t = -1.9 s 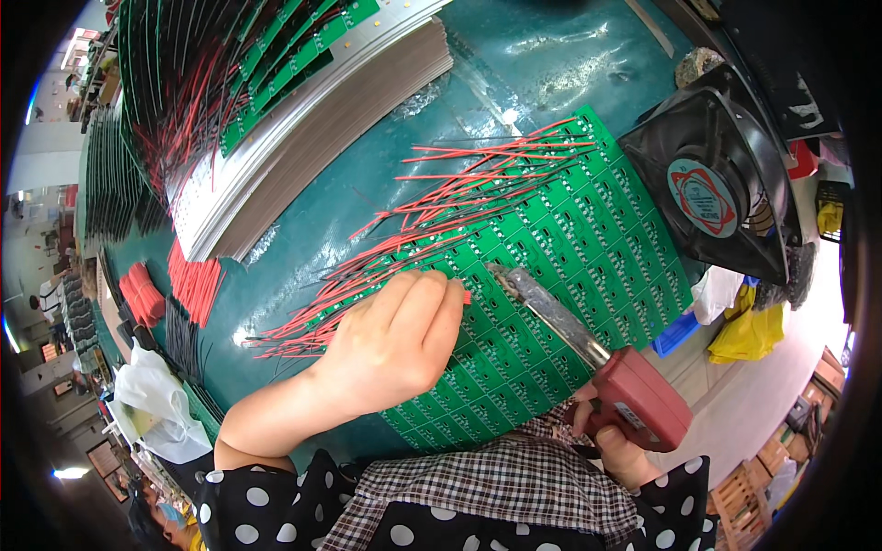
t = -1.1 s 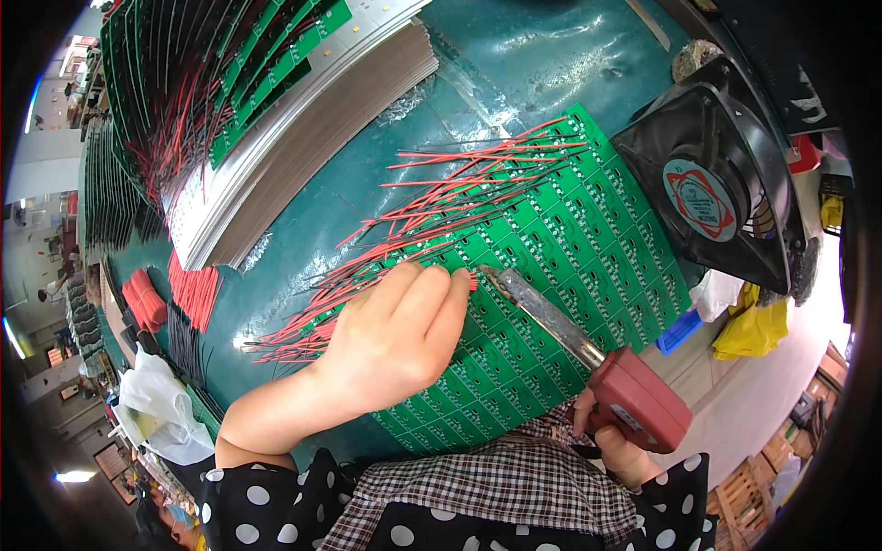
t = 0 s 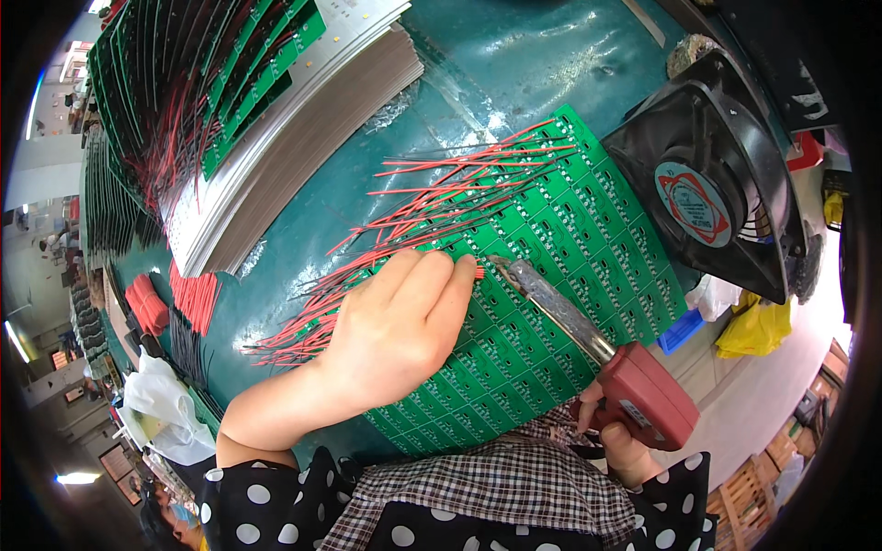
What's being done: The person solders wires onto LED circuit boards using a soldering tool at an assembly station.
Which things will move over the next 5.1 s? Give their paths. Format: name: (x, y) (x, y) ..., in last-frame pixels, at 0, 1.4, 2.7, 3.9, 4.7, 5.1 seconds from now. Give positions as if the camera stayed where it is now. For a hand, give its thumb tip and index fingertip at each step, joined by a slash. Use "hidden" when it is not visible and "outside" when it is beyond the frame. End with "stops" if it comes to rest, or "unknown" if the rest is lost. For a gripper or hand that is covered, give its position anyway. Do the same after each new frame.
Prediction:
red-handled soldering gun: (623, 372) (639, 362) (650, 357) (651, 348) (664, 337) (674, 331)
bunch of red wires: (478, 273) (506, 264) hidden (525, 240) (550, 223) (550, 224)
left hand: (440, 302)/(468, 262) (468, 290)/(491, 254) unknown
right hand: (594, 438)/(595, 367) (619, 431)/(609, 365) (615, 427)/(617, 354) (621, 421)/(622, 343) (648, 405)/(640, 328) (660, 403)/(649, 330)

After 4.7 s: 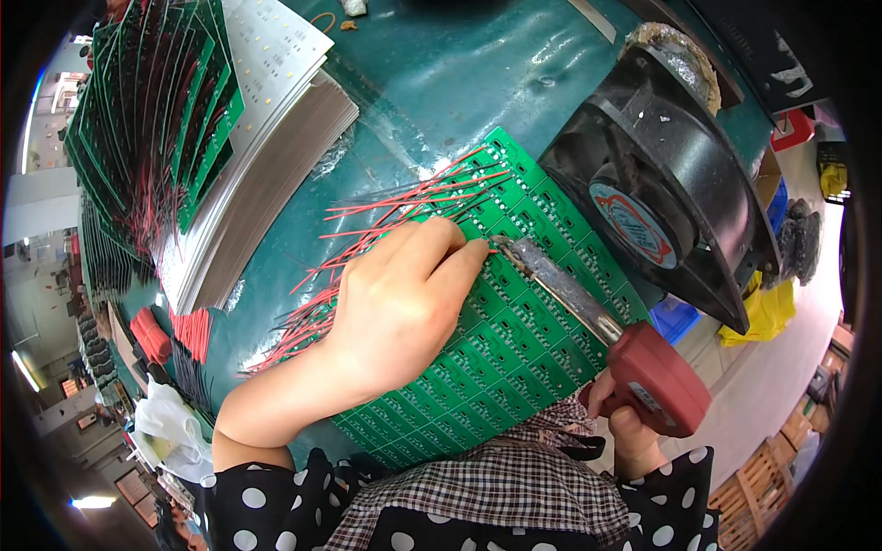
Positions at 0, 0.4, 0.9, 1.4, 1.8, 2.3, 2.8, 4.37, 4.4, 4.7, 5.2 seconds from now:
red-handled soldering gun: (633, 351) (642, 345) (648, 345) (628, 353) (654, 340) (649, 337) (643, 339) (659, 331) (662, 334) (670, 363) (646, 384)
right hand: (611, 423)/(611, 340) (623, 422)/(618, 343) (633, 418)/(623, 343) (589, 421)/(606, 348) (639, 416)/(633, 335) (633, 413)/(623, 335) (619, 415)/(625, 333) (630, 413)/(633, 334) (628, 416)/(631, 338) (630, 420)/(651, 367) (615, 437)/(631, 389)

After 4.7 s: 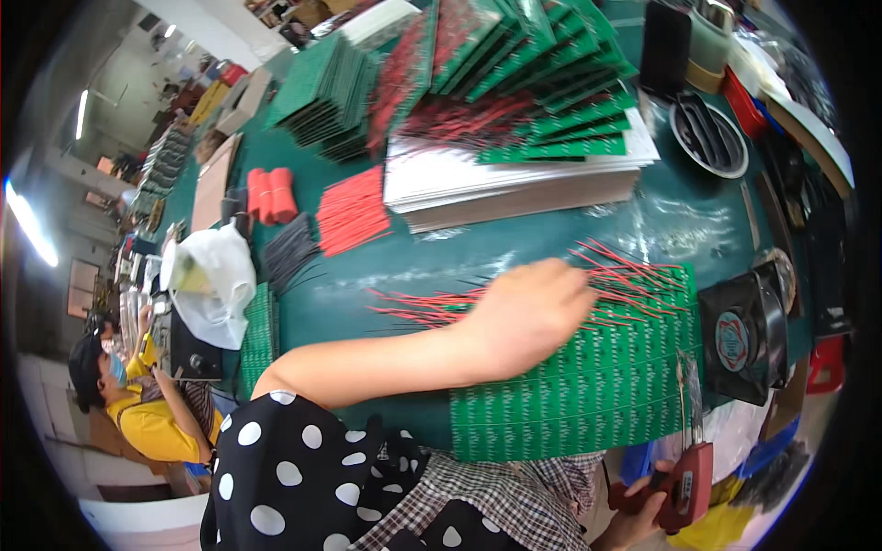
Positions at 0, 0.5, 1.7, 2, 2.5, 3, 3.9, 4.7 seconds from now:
red-handled soldering gun: (693, 460) (675, 466) (676, 482) (677, 480) (677, 482) (526, 490) (617, 490) (554, 476)
bunch of black wires: hidden (288, 239) (270, 248) (256, 252) (279, 271) (453, 499) (410, 304) (451, 371)
left hand: (565, 317)/(577, 298) (312, 280)/(308, 253) (265, 234)/(270, 226) (245, 241)/(247, 232) (272, 256)/(277, 249) (483, 511)/(488, 518) (401, 313)/(408, 305) (421, 376)/(445, 359)
right hand: (651, 492)/(677, 463) (636, 501)/(657, 473) (638, 512)/(658, 489) (641, 511)/(657, 489) (638, 513)/(661, 490) (529, 514)/(554, 491) (565, 510)/(591, 488) (507, 505)/(532, 467)

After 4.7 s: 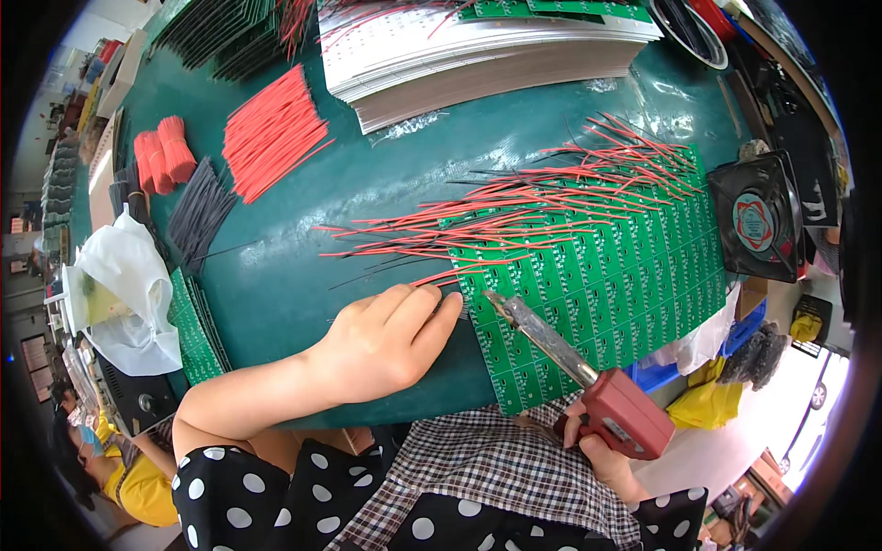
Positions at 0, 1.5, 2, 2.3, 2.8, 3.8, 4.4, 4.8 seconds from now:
red-handled soldering gun: (606, 395) (608, 392) (594, 396) (600, 395) (615, 391) (619, 388) (630, 380) (620, 387)
bunch of black wires: (462, 311) (486, 307) (482, 303) (481, 302) (486, 300) (502, 295) (534, 286) (525, 293)
left hand: (422, 328)/(450, 297) (442, 328)/(475, 292) (440, 327)/(471, 292) (437, 323)/(470, 290) (450, 313)/(473, 286) (459, 314)/(491, 280) (493, 288)/(530, 271) (484, 304)/(520, 277)
right hand: (568, 443)/(579, 393) (580, 442)/(593, 380) (558, 446)/(568, 399) (558, 447)/(575, 392) (588, 444)/(597, 379) (590, 442)/(598, 389) (615, 434)/(602, 383) (585, 443)/(597, 374)

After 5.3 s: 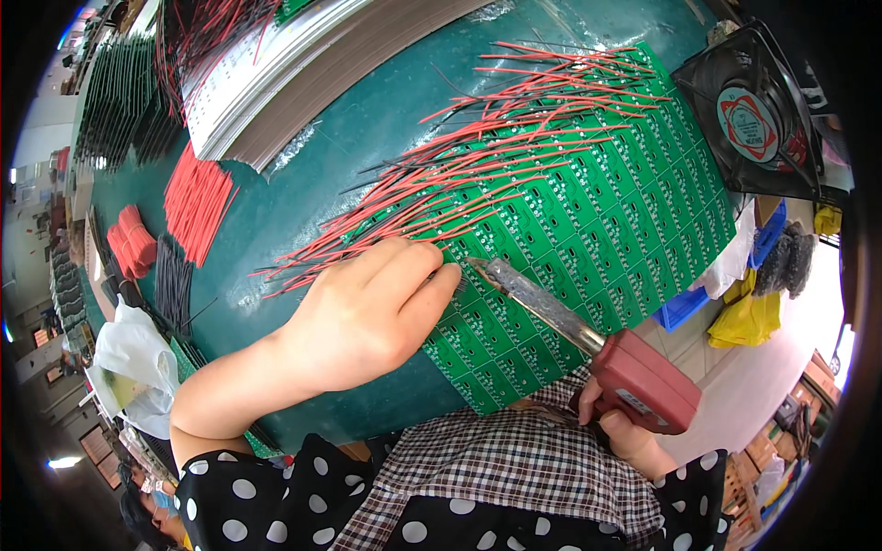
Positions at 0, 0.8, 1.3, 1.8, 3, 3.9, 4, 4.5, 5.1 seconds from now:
red-handled soldering gun: (617, 357) (610, 362) (630, 352) (633, 345) (618, 351) (649, 331) (650, 330) (643, 337) (659, 327)
bunch of black wires: (460, 282) (460, 281) (459, 281) (478, 265) (478, 269) (496, 259) (499, 253) stops
left hand: (421, 311)/(446, 268) (415, 315)/(442, 269) (417, 315)/(444, 269) (437, 290)/(468, 247) (434, 296)/(462, 255) (448, 289)/(478, 245) (452, 275)/(484, 237) (464, 272)/(496, 236) (463, 283)/(488, 240)
right hand: (581, 427)/(593, 350) (575, 418)/(585, 371) (608, 421)/(610, 340) (607, 418)/(613, 335) (583, 413)/(585, 377) (627, 405)/(630, 318) (627, 404)/(631, 317) (622, 403)/(619, 330) (651, 394)/(631, 328)

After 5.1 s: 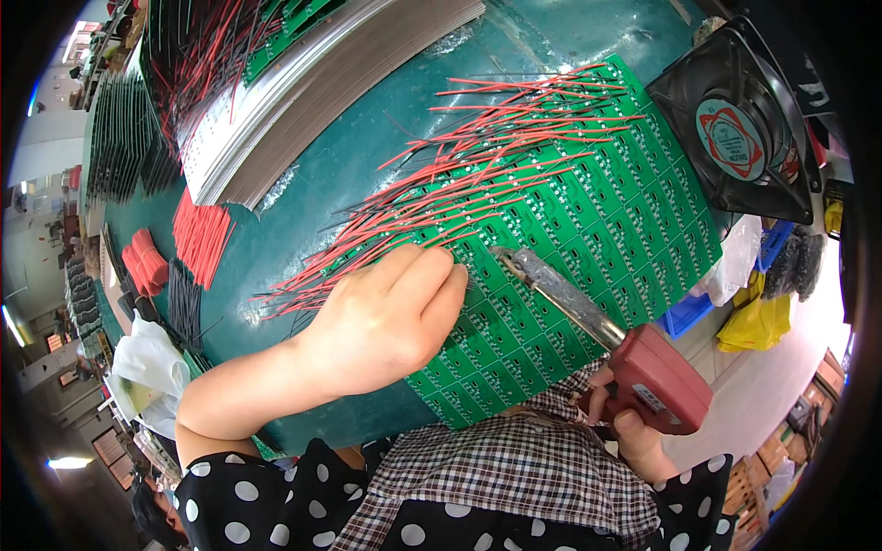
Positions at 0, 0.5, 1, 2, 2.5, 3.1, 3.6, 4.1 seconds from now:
red-handled soldering gun: (634, 351) (640, 345) (633, 352) (649, 342) (644, 347) (655, 341) (664, 331) (652, 341)
bunch of black wires: (467, 282) (480, 268) (479, 266) (502, 254) (507, 248) (507, 246) (526, 234) (526, 232)
left hand: (429, 311)/(450, 272) (438, 282)/(466, 258) (441, 277)/(468, 254) (453, 272)/(488, 243) (463, 268)/(497, 235) (471, 271)/(487, 237) (487, 260)/(514, 219) (485, 258)/(515, 218)
right hand: (616, 420)/(609, 349) (626, 416)/(617, 342) (606, 424)/(613, 346) (633, 413)/(626, 338) (615, 419)/(625, 339) (639, 408)/(631, 333) (653, 400)/(638, 329) (605, 399)/(629, 332)

